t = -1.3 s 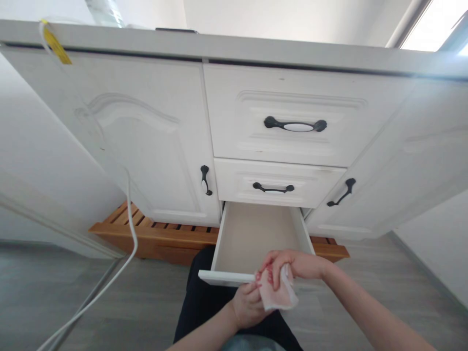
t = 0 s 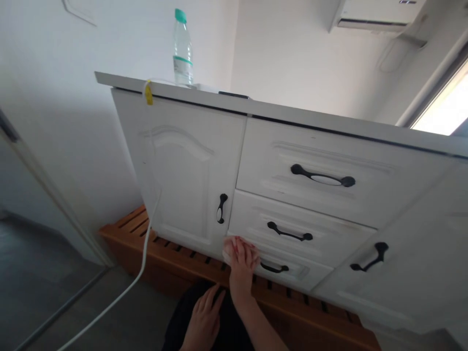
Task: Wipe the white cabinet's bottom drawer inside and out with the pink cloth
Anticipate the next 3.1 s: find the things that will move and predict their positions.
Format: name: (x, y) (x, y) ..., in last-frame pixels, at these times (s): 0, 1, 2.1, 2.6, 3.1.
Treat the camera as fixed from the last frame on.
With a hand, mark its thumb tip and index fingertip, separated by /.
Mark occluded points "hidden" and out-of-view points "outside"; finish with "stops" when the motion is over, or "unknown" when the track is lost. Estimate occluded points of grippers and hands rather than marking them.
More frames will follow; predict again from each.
pink cloth: (237, 252) hidden (273, 257) (232, 247) (237, 247)
left hand: (209, 314)/(224, 292) (203, 302)/(205, 286) stops

